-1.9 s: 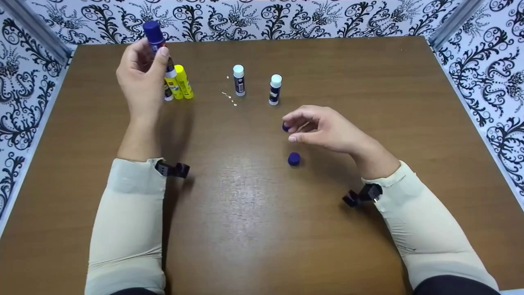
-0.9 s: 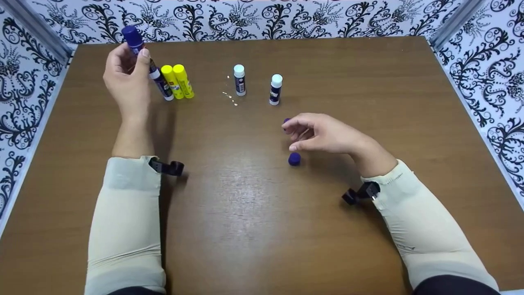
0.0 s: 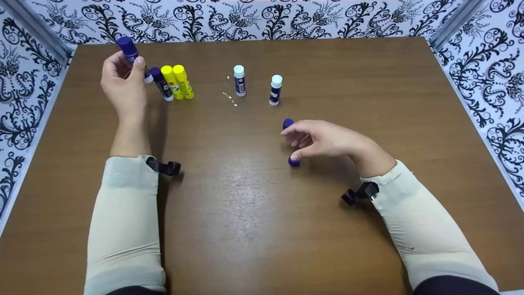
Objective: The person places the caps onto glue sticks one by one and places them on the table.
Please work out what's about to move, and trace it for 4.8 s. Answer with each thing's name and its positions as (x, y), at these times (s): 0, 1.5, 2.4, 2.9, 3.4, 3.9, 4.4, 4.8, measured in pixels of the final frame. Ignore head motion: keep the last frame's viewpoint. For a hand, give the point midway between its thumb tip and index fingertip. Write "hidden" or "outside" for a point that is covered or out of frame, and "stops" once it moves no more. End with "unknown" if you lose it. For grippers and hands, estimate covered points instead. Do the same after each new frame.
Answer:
purple glue stick: (135, 59) (144, 78) (150, 85) stops
left hand: (138, 57) (146, 77) (152, 84) (151, 83) (151, 82) (150, 79) (142, 70) (139, 64)
right hand: (289, 151) (292, 163) stops

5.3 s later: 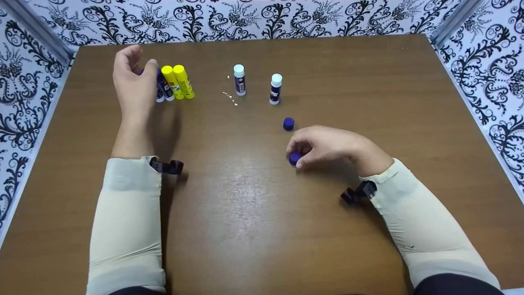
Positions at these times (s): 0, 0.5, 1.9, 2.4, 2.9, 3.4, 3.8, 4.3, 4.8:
left hand: (148, 55) (164, 54) (194, 61) (218, 60) (232, 64) (238, 68) (240, 71) (243, 74) (243, 77)

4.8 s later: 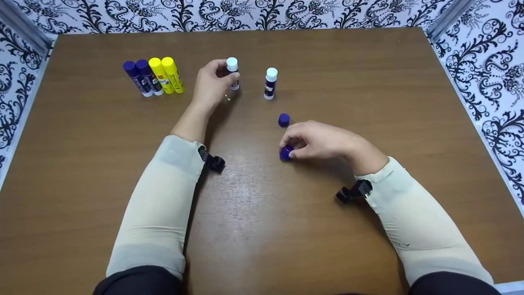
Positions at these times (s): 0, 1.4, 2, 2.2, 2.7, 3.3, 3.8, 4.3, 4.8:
purple glue stick: (233, 75) (235, 74) (237, 77) (237, 80) (239, 91) (246, 105) (254, 113) (260, 122) (263, 127)
purple glue stick cap: (286, 153) (286, 153) (286, 153) (286, 153) (287, 149) (285, 130) (287, 114) stops
left hand: (236, 71) (238, 71) (241, 75) (241, 78) (242, 89) (251, 104) (261, 112) (270, 121) (271, 126)
right hand: (287, 155) (288, 155) (288, 155) (288, 154) (289, 151) (287, 132) (290, 116) stops

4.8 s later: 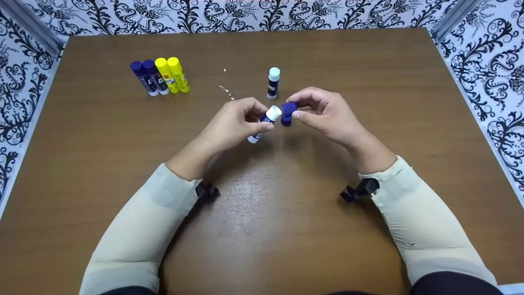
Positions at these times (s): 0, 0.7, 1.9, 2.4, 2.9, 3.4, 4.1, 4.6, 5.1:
purple glue stick: (264, 125) (265, 126) (265, 125) (265, 124) (265, 123) (265, 123) (264, 122) (264, 119) (258, 110)
purple glue stick cap: (289, 109) (287, 111) (284, 117) (283, 119) (283, 119) (283, 119) (283, 118) (283, 114) (278, 103)
left hand: (273, 125) (276, 126) (278, 126) (277, 128) (279, 127) (280, 127) (280, 125) (280, 122) (273, 112)
right hand: (291, 111) (289, 113) (287, 118) (286, 121) (286, 120) (286, 120) (285, 119) (286, 115) (290, 106)

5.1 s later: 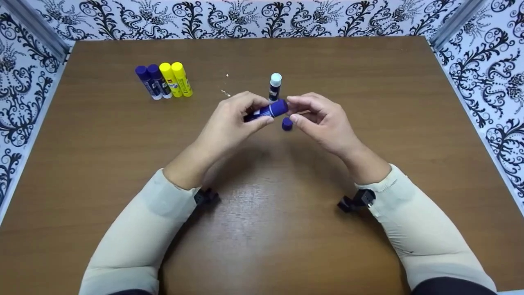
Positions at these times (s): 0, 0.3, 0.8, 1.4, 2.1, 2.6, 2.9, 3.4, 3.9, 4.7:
purple glue stick: (260, 114) (256, 107) (238, 87) (217, 75) (194, 65) (173, 60) (164, 58) (155, 57) (143, 56) (124, 64)
purple glue stick cap: (279, 107) (274, 99) (250, 75) (221, 57) (194, 44) (169, 38) (160, 37) (149, 36) (136, 38) (113, 47)
left hand: (274, 116) (270, 107) (249, 85) (222, 68) (197, 56) (174, 50) (166, 49) (155, 47) (143, 49) (122, 55)
right hand: (291, 111) (291, 111) (291, 112) (290, 114) (290, 114) (290, 115) (289, 116) (286, 119) (286, 122) (285, 124)

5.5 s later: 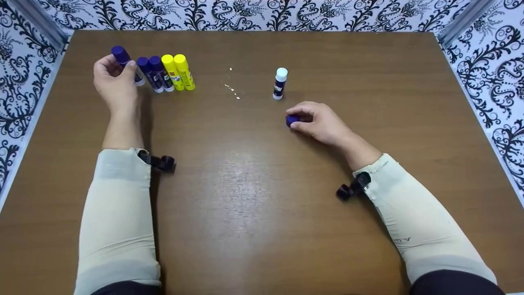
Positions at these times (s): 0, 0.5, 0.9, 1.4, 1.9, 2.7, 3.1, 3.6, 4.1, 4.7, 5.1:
purple glue stick: (129, 67) (135, 72) (138, 76) stops
purple glue stick cap: (120, 54) (126, 60) (129, 64) stops
left hand: (128, 62) (134, 69) (135, 73) (136, 73) (136, 72) (124, 57) (132, 50) (148, 47) (171, 49) (198, 47) (219, 47)

